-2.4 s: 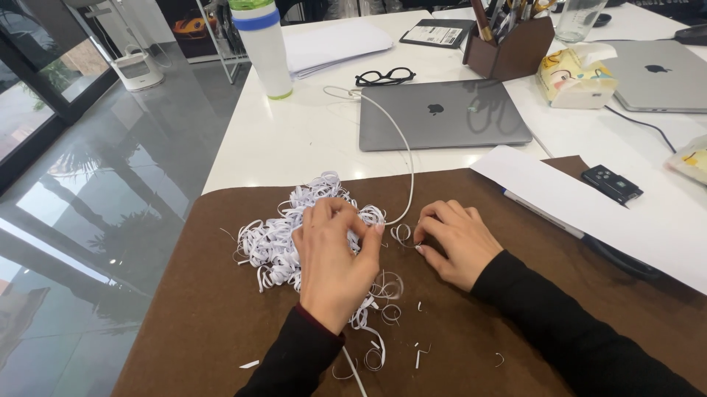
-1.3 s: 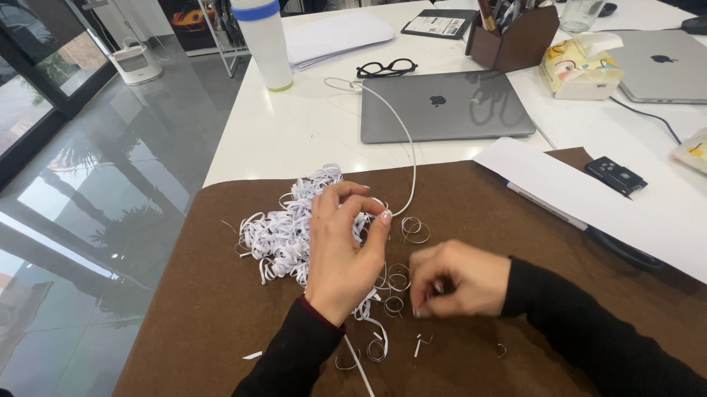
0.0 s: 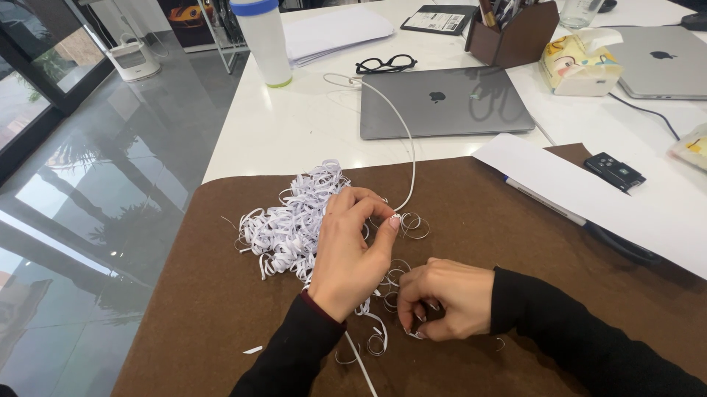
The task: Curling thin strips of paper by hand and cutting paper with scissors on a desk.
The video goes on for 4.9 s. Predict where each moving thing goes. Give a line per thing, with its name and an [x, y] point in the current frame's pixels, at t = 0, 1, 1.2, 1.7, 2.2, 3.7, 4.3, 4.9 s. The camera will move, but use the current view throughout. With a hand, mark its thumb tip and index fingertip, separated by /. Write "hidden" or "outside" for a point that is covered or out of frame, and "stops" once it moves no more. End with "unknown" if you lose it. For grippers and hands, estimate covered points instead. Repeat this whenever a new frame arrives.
short white paper strip: [416, 335] [415, 293] [387, 326] [419, 238] [408, 229] [406, 235] [401, 223] [407, 233]
left hand: [393, 221]/[393, 223] [390, 220]/[390, 224] [389, 218]/[388, 221] [415, 235]/[418, 242] [393, 221]/[401, 242] [404, 229]/[407, 246] [395, 215]/[401, 232] [404, 222]/[412, 241]
right hand: [425, 330]/[413, 330] [415, 290]/[416, 290] [389, 332]/[377, 321] [419, 250]/[416, 248] [444, 202]/[436, 194] [411, 234]/[412, 241] [445, 197]/[438, 195] [411, 231]/[411, 225]

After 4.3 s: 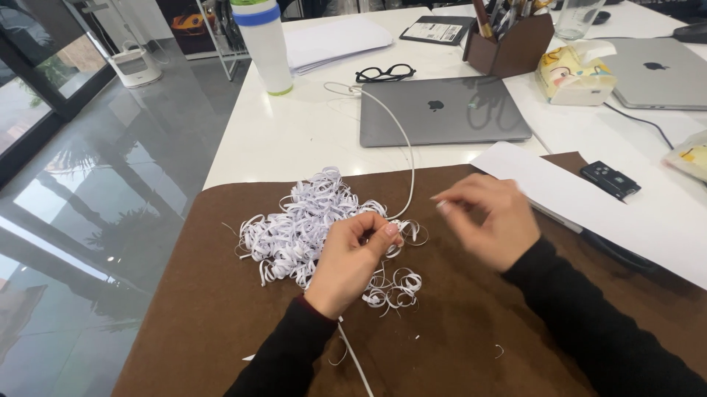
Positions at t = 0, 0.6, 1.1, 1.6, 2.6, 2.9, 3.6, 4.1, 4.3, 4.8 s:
short white paper strip: [401, 229] [406, 239] [416, 223] [414, 247] [413, 246] [420, 242] [424, 244] [418, 237] [422, 229] [419, 239]
left hand: [395, 222]/[400, 239] [403, 228]/[411, 247] [397, 231]/[401, 250] [403, 232]/[407, 253] [406, 232]/[407, 246] [411, 235]/[409, 242] [408, 233]/[409, 237] [408, 233]/[412, 240] stops
right hand: [443, 204]/[437, 202] [411, 237]/[410, 231] [437, 215]/[433, 219] [415, 236]/[408, 237] [417, 236]/[411, 242] [420, 236]/[414, 245] [421, 231]/[417, 230] [423, 227]/[415, 230] [447, 216]/[442, 215] [423, 232]/[417, 230]

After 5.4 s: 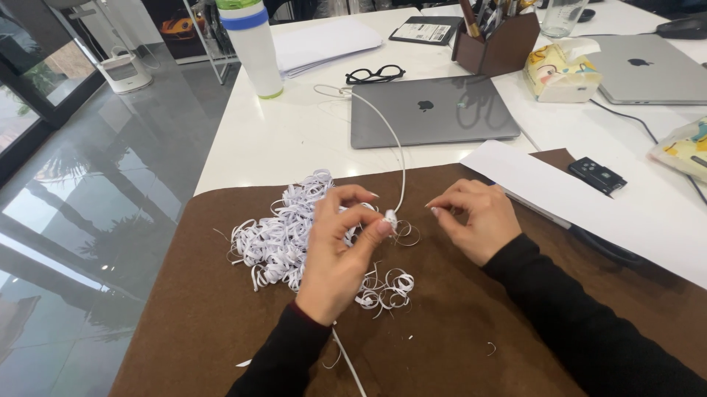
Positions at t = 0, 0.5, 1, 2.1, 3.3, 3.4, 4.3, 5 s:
thin curled paper strip: hidden hidden hidden hidden [398, 222] [398, 237] [413, 224] [407, 236]
left hand: [389, 222]/[387, 233] [342, 222]/[335, 184] [364, 232]/[363, 235] [384, 222]/[384, 238] [395, 245]/[392, 254] [395, 247]/[393, 254] [392, 251]/[388, 225] [408, 241]/[404, 256]
right hand: [439, 210]/[433, 209] [412, 242]/[407, 225] [397, 249]/[393, 230] [391, 248]/[396, 235] [421, 223]/[403, 198] [409, 241]/[394, 228] [427, 214]/[422, 215] [411, 228]/[401, 221]

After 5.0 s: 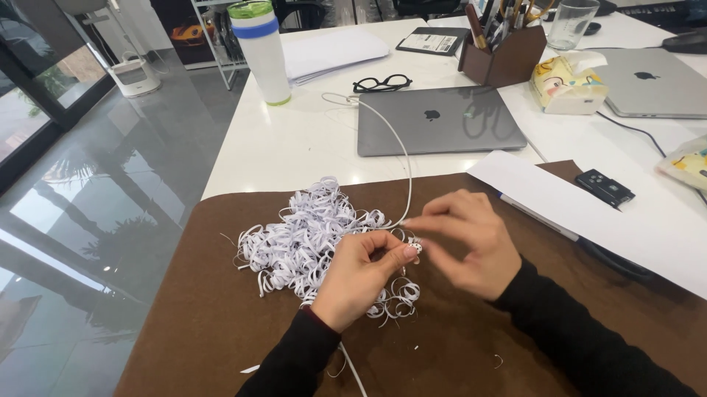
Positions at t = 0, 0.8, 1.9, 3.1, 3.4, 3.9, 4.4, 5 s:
thin curled paper strip: [413, 245] [413, 237] [400, 247] [408, 239] [417, 249] [405, 255] [393, 254] hidden
left hand: [415, 250]/[410, 265] [397, 231]/[401, 245] [392, 228]/[400, 246] [389, 241]/[392, 220] [407, 246]/[410, 251] [401, 258]/[391, 268] [383, 248]/[377, 259] [345, 240]/[301, 211]
right hand: [418, 237]/[408, 230] [422, 230]/[415, 227] [414, 245]/[408, 250] [415, 248]/[414, 261] [427, 246]/[430, 263] [410, 253]/[410, 255] [448, 219]/[446, 223] [422, 250]/[420, 247]

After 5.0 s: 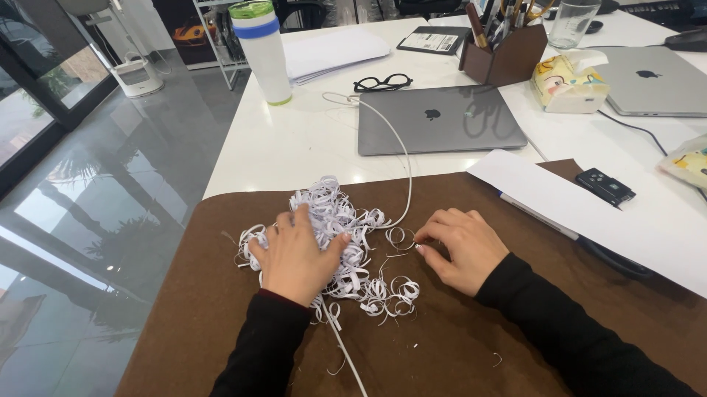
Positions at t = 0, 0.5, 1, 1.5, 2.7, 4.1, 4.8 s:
white paper sheet: [593, 219] [593, 219] [591, 214] [514, 242] [416, 265] [423, 264] [445, 274]
black-handled scissors: [594, 250] [594, 250] [594, 250] [594, 250] [578, 234] [533, 286] [524, 278]
left hand: [345, 239]/[301, 210] [348, 218]/[350, 215] [354, 220]/[352, 204] [441, 261]/[420, 218] [385, 245]/[393, 239] [406, 260]/[407, 235] [420, 275]/[422, 253]
right hand: [423, 249]/[420, 246] [422, 248]/[422, 248] [529, 213]/[560, 188] [455, 215]/[447, 215] [579, 282]/[597, 274] [554, 321]/[564, 331] [545, 313]/[507, 309]

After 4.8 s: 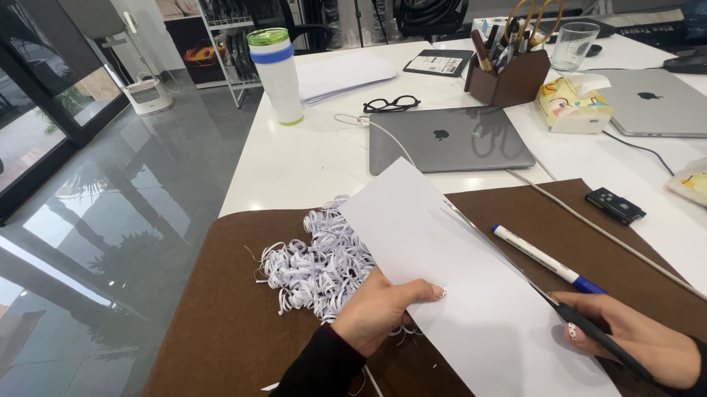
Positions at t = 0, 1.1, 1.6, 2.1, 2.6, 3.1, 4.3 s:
white paper sheet: [470, 292] [483, 308] [481, 312] [473, 309] [461, 292] [473, 304] [483, 317]
black-handled scissors: [544, 296] [530, 289] [520, 285] [523, 280] [609, 328] [575, 308] [541, 294]
left hand: [439, 292]/[439, 270] [462, 321]/[461, 293] [464, 329]/[469, 304] [460, 332]/[467, 305] [433, 290]/[434, 269] [447, 301]/[447, 282] [462, 322]/[467, 303]
right hand: [563, 331]/[524, 327] [542, 315]/[521, 311] [529, 305]/[529, 300] [529, 305]/[519, 321] [650, 376]/[685, 390] [636, 352]/[632, 370] [571, 324]/[554, 316]

